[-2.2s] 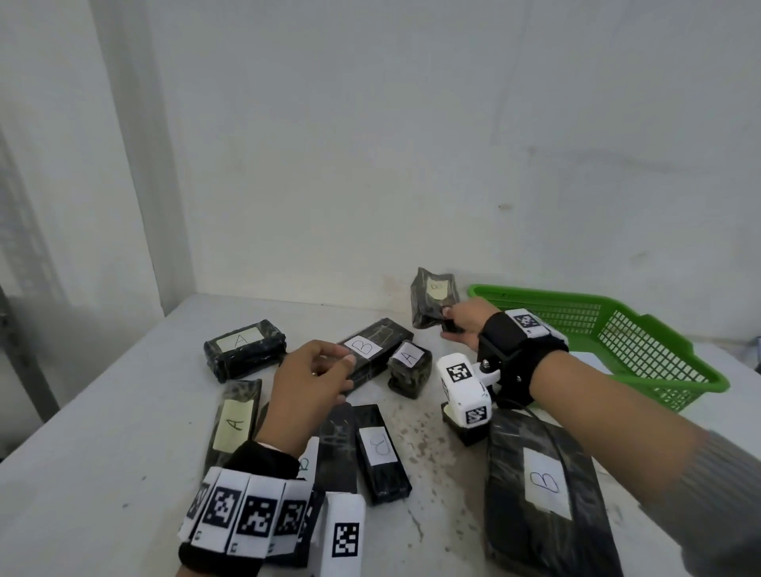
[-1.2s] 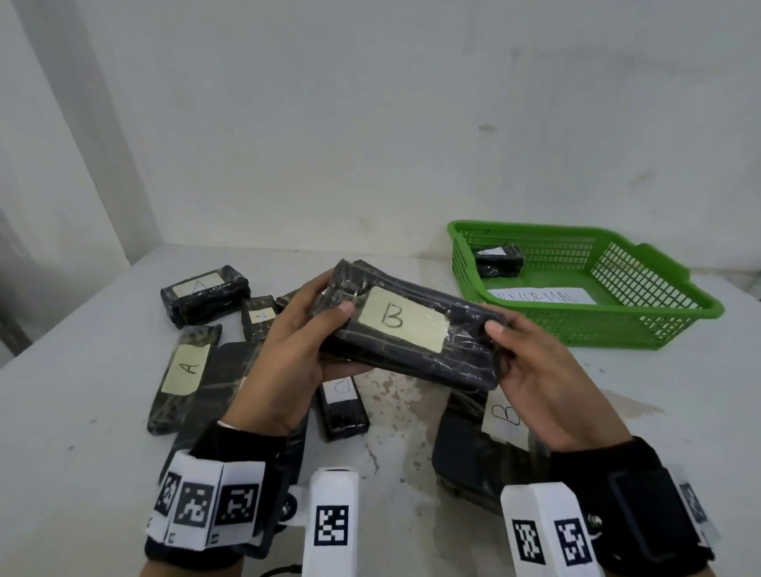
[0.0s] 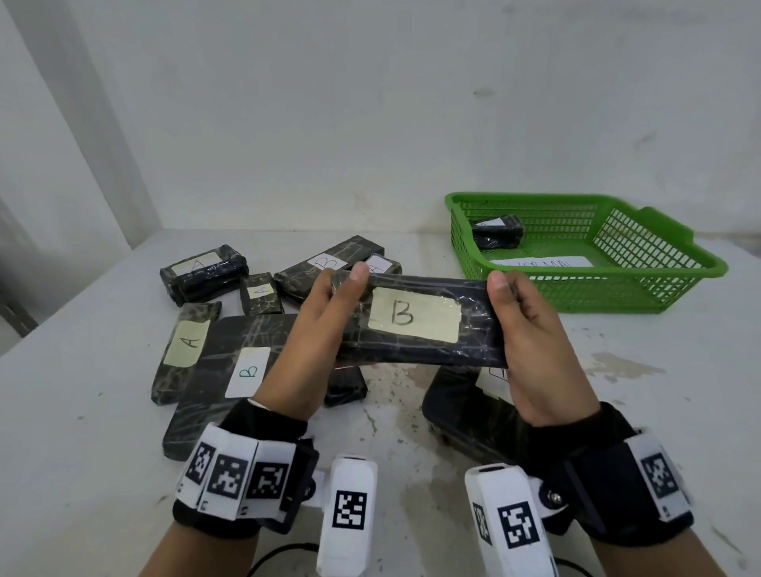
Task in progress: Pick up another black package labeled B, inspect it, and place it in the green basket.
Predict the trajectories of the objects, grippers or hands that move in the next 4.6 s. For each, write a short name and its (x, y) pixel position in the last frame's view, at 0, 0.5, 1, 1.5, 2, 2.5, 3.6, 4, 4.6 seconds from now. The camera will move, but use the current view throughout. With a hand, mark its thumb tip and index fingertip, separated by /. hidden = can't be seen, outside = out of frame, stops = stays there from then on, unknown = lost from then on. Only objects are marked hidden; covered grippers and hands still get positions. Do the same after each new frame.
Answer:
black wrapped package with yellow B label: (419, 320) (416, 323) (424, 328) (426, 325) (407, 308) (414, 281) (412, 289) (412, 290) (402, 288)
left hand: (363, 258)/(346, 250) (384, 285)/(372, 270) (396, 302)/(384, 284) (393, 287)/(376, 270) (368, 275)/(360, 267) (368, 287)/(340, 243) (395, 305)/(345, 246) (385, 298)/(345, 254) (341, 275)/(332, 251)
right hand: (492, 270)/(477, 298) (470, 289)/(487, 312) (451, 300)/(491, 317) (451, 295)/(475, 297) (466, 286)/(482, 264) (474, 287)/(482, 247) (434, 318)/(463, 255) (456, 295)/(479, 242) (480, 284)/(480, 246)

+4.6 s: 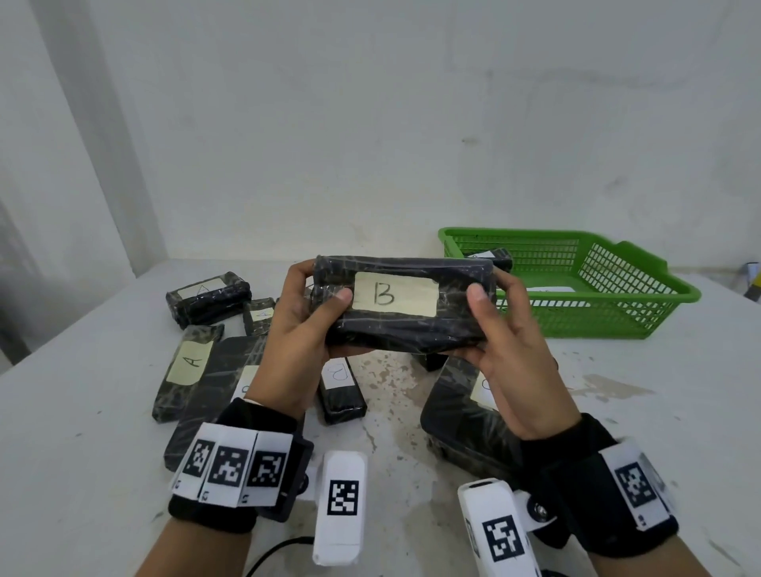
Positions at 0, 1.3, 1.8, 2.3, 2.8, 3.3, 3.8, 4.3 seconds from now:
black wrapped package with yellow B label: (402, 302) (408, 311) (406, 310) (396, 304) (411, 312) (415, 318) (414, 324) (415, 325)
left hand: (346, 290)/(338, 268) (365, 301)/(337, 266) (336, 261)/(356, 278) (329, 272)/(323, 276) (341, 281)/(363, 282) (360, 294)/(365, 291) (386, 301)/(367, 294) (396, 312)/(375, 300)
right hand: (473, 297)/(472, 266) (444, 330)/(477, 276) (445, 338)/(475, 277) (465, 298)/(445, 284) (492, 279)/(452, 288) (490, 282)/(450, 302) (462, 302)/(450, 307) (443, 313)/(446, 306)

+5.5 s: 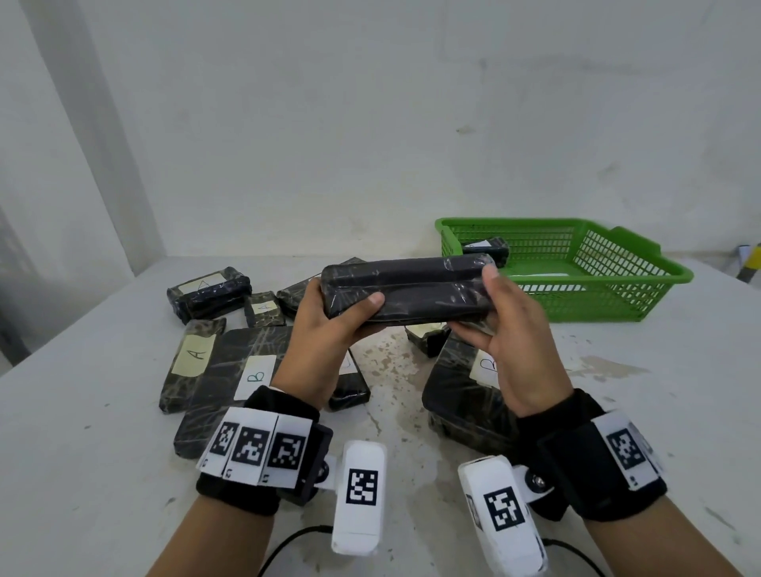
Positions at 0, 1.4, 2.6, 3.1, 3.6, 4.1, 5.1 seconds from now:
black wrapped package with yellow B label: (408, 290) (422, 289) (415, 291) (405, 291) (407, 290) (424, 302) (412, 321)
left hand: (376, 298)/(360, 276) (394, 289)/(363, 267) (363, 278)/(354, 245) (347, 275)/(348, 264) (347, 272)/(365, 273) (366, 280)/(386, 289) (364, 274)/(374, 286)
right hand: (482, 271)/(458, 269) (433, 301)/(466, 271) (472, 288)/(469, 268) (464, 297)/(454, 272) (469, 287)/(455, 282) (475, 263)/(494, 235) (480, 267)/(441, 282)

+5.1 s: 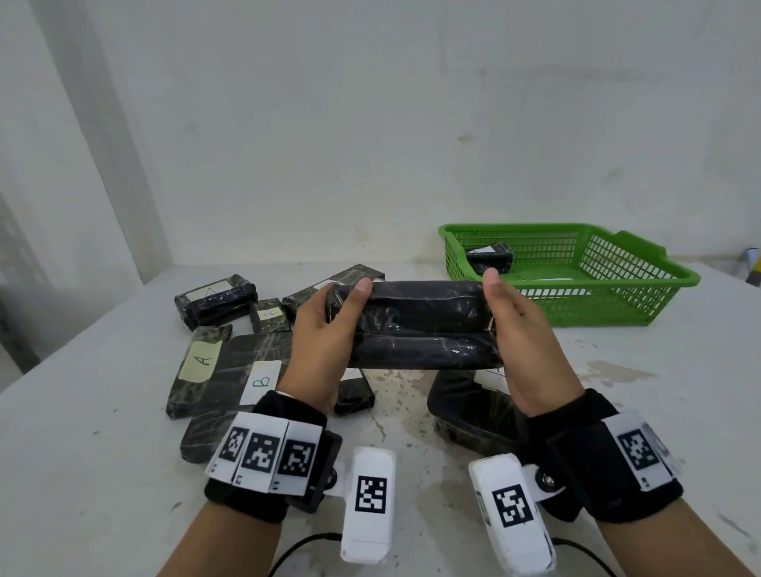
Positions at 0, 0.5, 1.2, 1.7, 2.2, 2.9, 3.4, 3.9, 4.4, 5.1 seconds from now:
black wrapped package with yellow B label: (415, 325) (429, 333) (428, 334) (434, 308) (422, 298) (408, 291) (406, 295) (409, 310) (418, 311) (425, 315)
left hand: (367, 279)/(378, 291) (397, 294)/(391, 300) (393, 303)/(392, 298) (403, 309)/(368, 285) (392, 312)/(380, 287) (378, 308)/(353, 287) (350, 284)/(356, 287) (356, 283)/(366, 287) (366, 285)/(374, 286) (408, 310)/(383, 291)
right hand: (482, 271)/(444, 286) (466, 281)/(476, 314) (447, 304)/(477, 315) (459, 295)/(485, 279) (449, 308)/(461, 285) (450, 302)/(452, 282) (444, 300)/(452, 281) (455, 293)/(449, 282) (480, 276)/(459, 283) (454, 293)/(459, 289)

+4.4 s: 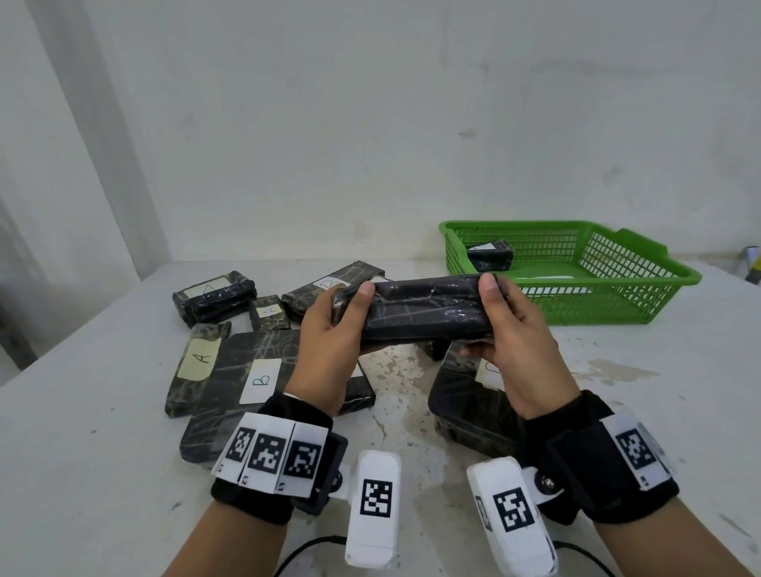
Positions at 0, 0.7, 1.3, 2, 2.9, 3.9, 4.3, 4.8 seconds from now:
left hand: (367, 283)/(375, 284) (410, 308)/(384, 289) (398, 298)/(381, 282) (375, 283)/(361, 281) (397, 308)/(404, 276) (409, 317)/(410, 285) (411, 320)/(408, 283) (393, 295)/(376, 278)
right hand: (483, 275)/(461, 281) (457, 291)/(462, 288) (443, 304)/(459, 292) (482, 265)/(427, 271) (458, 292)/(432, 285) (442, 301)/(432, 296) (440, 308)/(429, 294) (432, 334)/(437, 267)

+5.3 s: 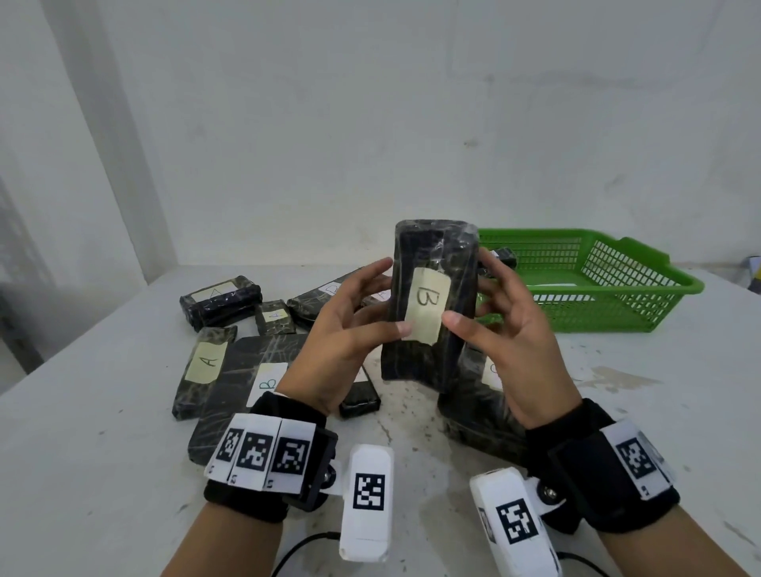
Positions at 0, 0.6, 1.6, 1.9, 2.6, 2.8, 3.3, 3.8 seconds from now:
black wrapped package with yellow B label: (430, 303) (425, 301) (434, 322) (432, 321) (408, 284) (415, 288) (502, 251) (575, 197)
left hand: (410, 335)/(394, 265) (395, 295)/(402, 278) (410, 307)/(412, 298) (413, 312)/(408, 300) (324, 280)/(351, 272) (334, 283)/(362, 275) (423, 247)/(456, 252) (463, 240)/(459, 258)
right hand: (447, 320)/(479, 248) (426, 340)/(439, 280) (452, 301)/(435, 310) (431, 318)/(437, 318) (477, 300)/(486, 272) (486, 289)/(500, 260) (570, 254)/(575, 247) (630, 165)/(634, 172)

